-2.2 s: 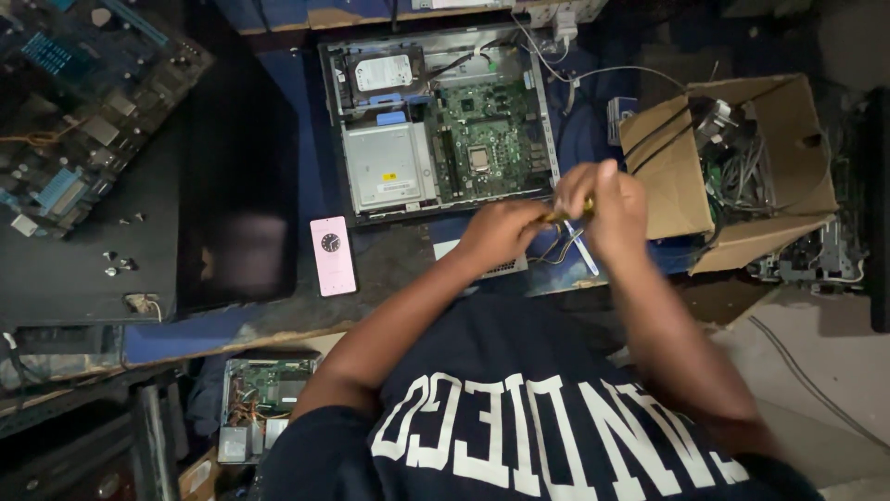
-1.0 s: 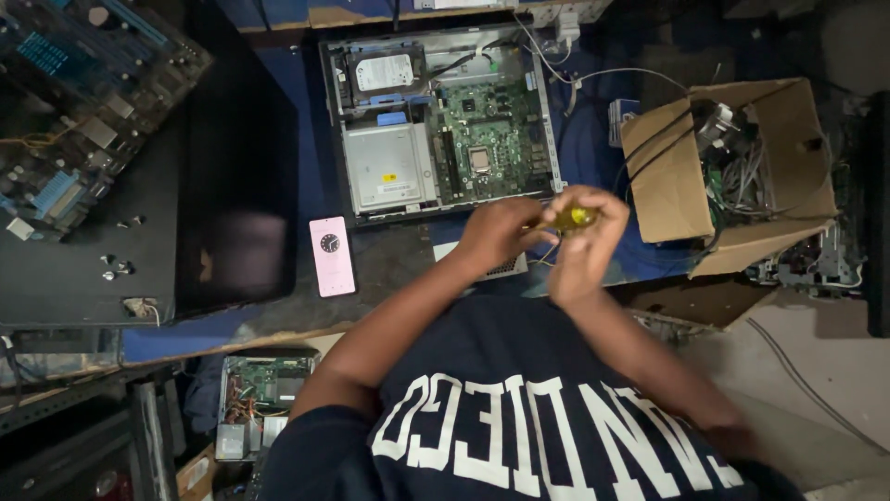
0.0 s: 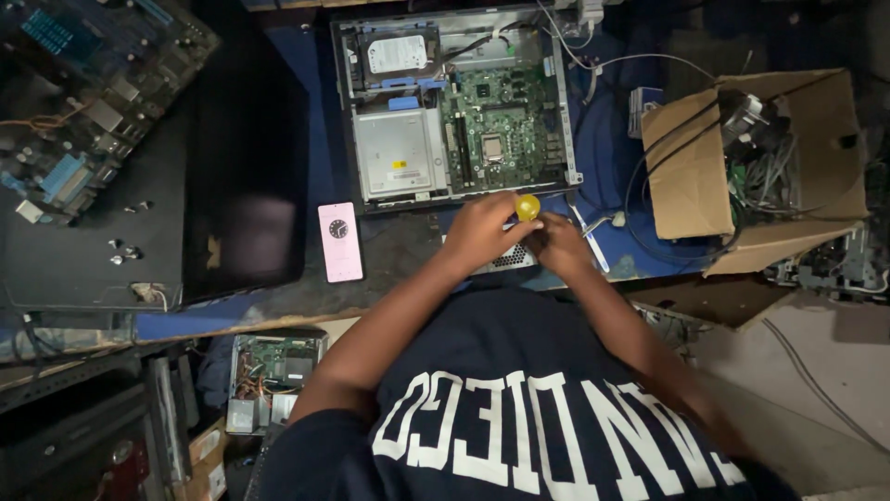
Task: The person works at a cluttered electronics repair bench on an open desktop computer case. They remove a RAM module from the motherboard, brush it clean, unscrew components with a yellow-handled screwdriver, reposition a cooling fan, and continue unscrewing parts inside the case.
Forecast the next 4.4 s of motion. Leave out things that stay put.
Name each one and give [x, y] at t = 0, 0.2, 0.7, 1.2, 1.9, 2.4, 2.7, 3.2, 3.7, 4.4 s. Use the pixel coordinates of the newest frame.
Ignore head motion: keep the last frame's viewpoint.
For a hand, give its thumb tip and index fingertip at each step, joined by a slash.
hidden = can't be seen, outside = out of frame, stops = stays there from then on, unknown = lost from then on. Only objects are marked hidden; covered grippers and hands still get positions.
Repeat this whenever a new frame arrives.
yellow-handled screwdriver: [526, 210] [521, 213] [541, 214] [529, 224] [648, 170] [638, 184] [639, 186] [643, 191] [646, 195] [638, 196]
left hand: [539, 227]/[524, 207] [540, 229]/[525, 208] [510, 244]/[515, 218] [499, 249]/[499, 237] [262, 283]/[249, 284] [104, 258]/[98, 253] [92, 273]/[85, 271] [388, 252]/[355, 217] [393, 233]/[359, 195] [384, 249]/[357, 218]
right hand: [512, 227]/[516, 213] [521, 225]/[519, 214] [528, 228]/[518, 226] [516, 244]/[511, 235] [738, 162]/[701, 173] [691, 181]/[663, 195] [687, 182]/[661, 192] [677, 185]/[655, 193] [674, 191]/[651, 194] [667, 192]/[645, 194]

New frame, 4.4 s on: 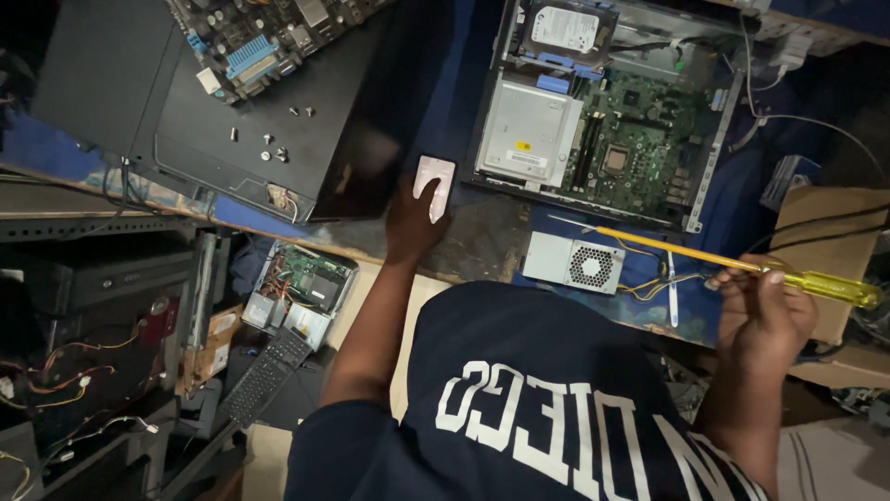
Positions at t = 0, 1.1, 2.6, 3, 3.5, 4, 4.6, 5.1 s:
yellow-handled screwdriver: [740, 266] [735, 270] [625, 250] [659, 345] [651, 300] [636, 246] stops
left hand: [453, 213]/[439, 173] [449, 215]/[428, 171] [298, 195]/[297, 186] [559, 301]/[592, 279] [596, 296]/[611, 280] [585, 245]/[590, 233] [582, 244]/[585, 229] [581, 250]/[589, 235]
right hand: [775, 274]/[748, 267] [777, 277]/[745, 271] [634, 299]/[625, 303] [663, 381]/[671, 342] [652, 323]/[673, 283] [622, 258]/[634, 226] [624, 259]/[630, 228] [626, 247]/[622, 262]

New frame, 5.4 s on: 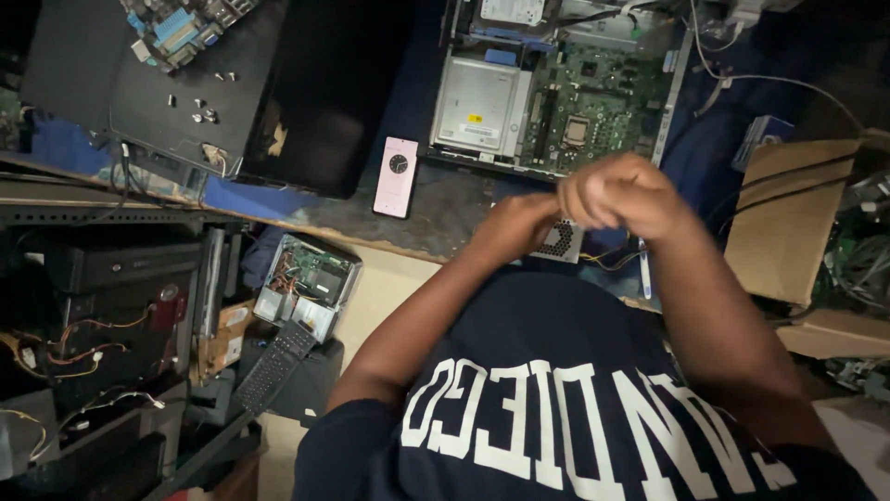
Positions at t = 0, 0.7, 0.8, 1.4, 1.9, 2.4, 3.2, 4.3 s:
yellow-handled screwdriver: [573, 206] [563, 197] [557, 205] [554, 197] [562, 200] [565, 210] [559, 194] [573, 189]
left hand: [554, 220]/[568, 204] [550, 215]/[560, 193] [550, 214]/[556, 196] [548, 205]/[542, 189] [543, 222]/[554, 210] [538, 227]/[550, 217] [545, 209]/[539, 190] [544, 207]/[537, 197]
right hand: [600, 173]/[607, 211] [568, 181]/[557, 193] [539, 214]/[567, 193] [530, 220]/[553, 191] [574, 173]/[569, 216] [575, 197]/[589, 232] [543, 203]/[557, 188] [564, 184]/[557, 190]

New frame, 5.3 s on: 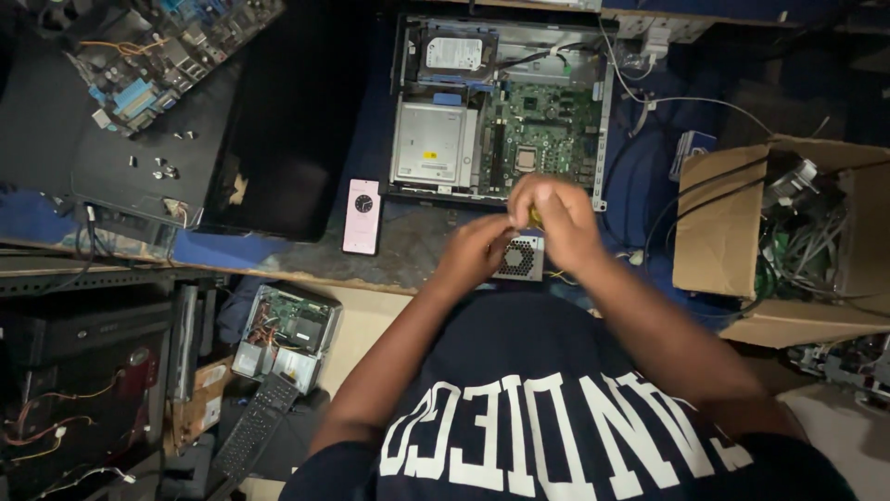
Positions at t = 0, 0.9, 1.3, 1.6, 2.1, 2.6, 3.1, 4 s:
yellow-handled screwdriver: [533, 217] [538, 220] [539, 222] [556, 226] [582, 232] [631, 245] [679, 249] [659, 269]
left hand: [511, 235]/[514, 219] [523, 240]/[520, 224] [529, 237]/[515, 225] [504, 242]/[516, 224] [517, 243]/[517, 240] [526, 238]/[522, 236] [204, 195]/[196, 188] [327, 244]/[324, 234]
right hand: [539, 191]/[527, 212] [532, 225]/[541, 200] [522, 229]/[533, 202] [555, 233]/[575, 195] [589, 243]/[613, 209] [656, 251]/[700, 230] [707, 254]/[743, 236] [683, 285]/[726, 267]

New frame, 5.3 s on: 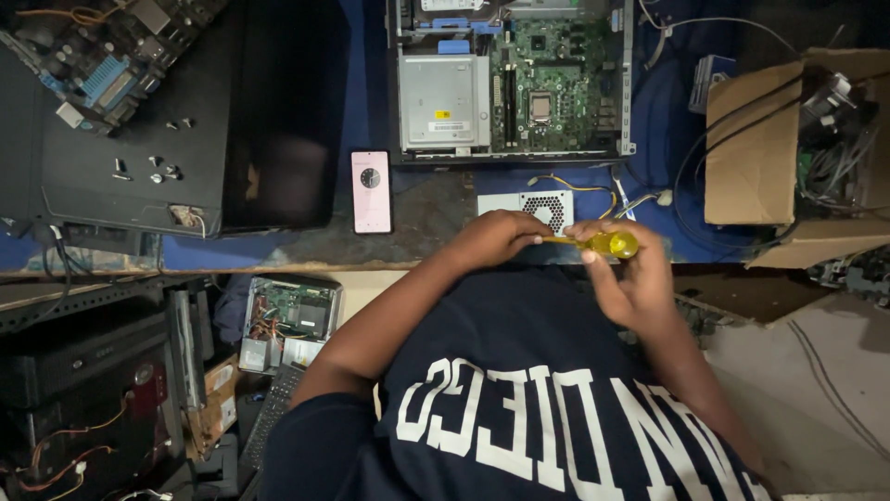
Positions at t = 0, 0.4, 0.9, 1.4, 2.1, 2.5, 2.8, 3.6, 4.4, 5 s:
yellow-handled screwdriver: [595, 242] [578, 251] [582, 228] [585, 236] [590, 239] [591, 229] [583, 237] [591, 235] [597, 246] [602, 240]
left hand: [539, 242]/[551, 236] [540, 246]/[550, 237] [549, 236]/[555, 222] [560, 240]/[566, 227] [563, 237]/[558, 222] [563, 233]/[569, 218] [560, 241]/[564, 226] [558, 243]/[563, 229] [555, 248]/[557, 230] [559, 245]/[566, 231]
right hand: [589, 255]/[604, 227] [628, 261]/[597, 271] [592, 228]/[595, 219] [617, 222]/[595, 228] [568, 261]/[606, 240] [614, 206]/[610, 223] [602, 220]/[607, 230] [631, 202]/[590, 232] [575, 251]/[587, 237] [644, 223]/[595, 223]

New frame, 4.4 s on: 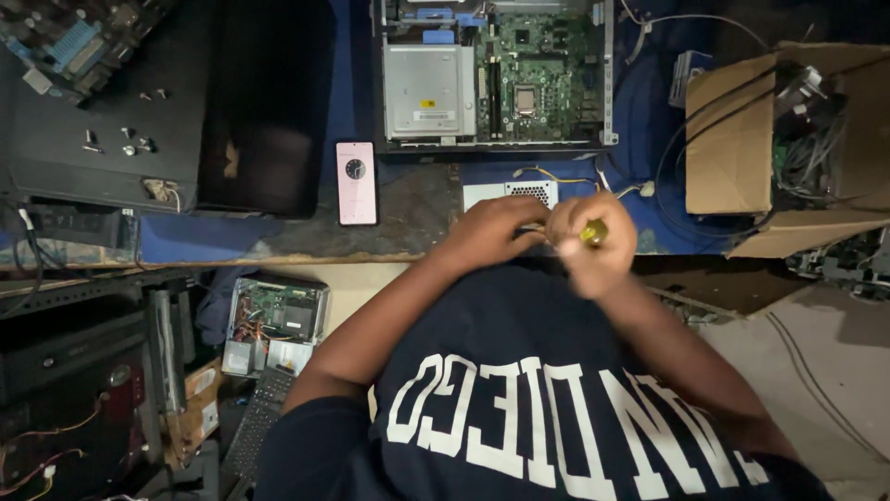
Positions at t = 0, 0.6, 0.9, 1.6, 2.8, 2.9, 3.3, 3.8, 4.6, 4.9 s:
yellow-handled screwdriver: [581, 232] [586, 225] [573, 235] [579, 219] [656, 234] [690, 232] [692, 206] [695, 219] [656, 230] [632, 231]
left hand: [541, 240]/[543, 223] [545, 238]/[552, 223] [539, 237]/[540, 218] [516, 230]/[527, 216] [512, 218]/[513, 211] [493, 202]/[492, 193] [132, 181]/[114, 176] [100, 143]/[86, 139] [570, 233]/[586, 217] [567, 232]/[579, 226]
right hand: [560, 236]/[572, 225] [627, 206]/[580, 209] [597, 244]/[564, 222] [602, 234]/[603, 201] [737, 260]/[705, 224] [787, 265]/[750, 227] [797, 207]/[743, 213] [804, 219]/[750, 221] [761, 232]/[710, 241] [719, 223]/[682, 234]

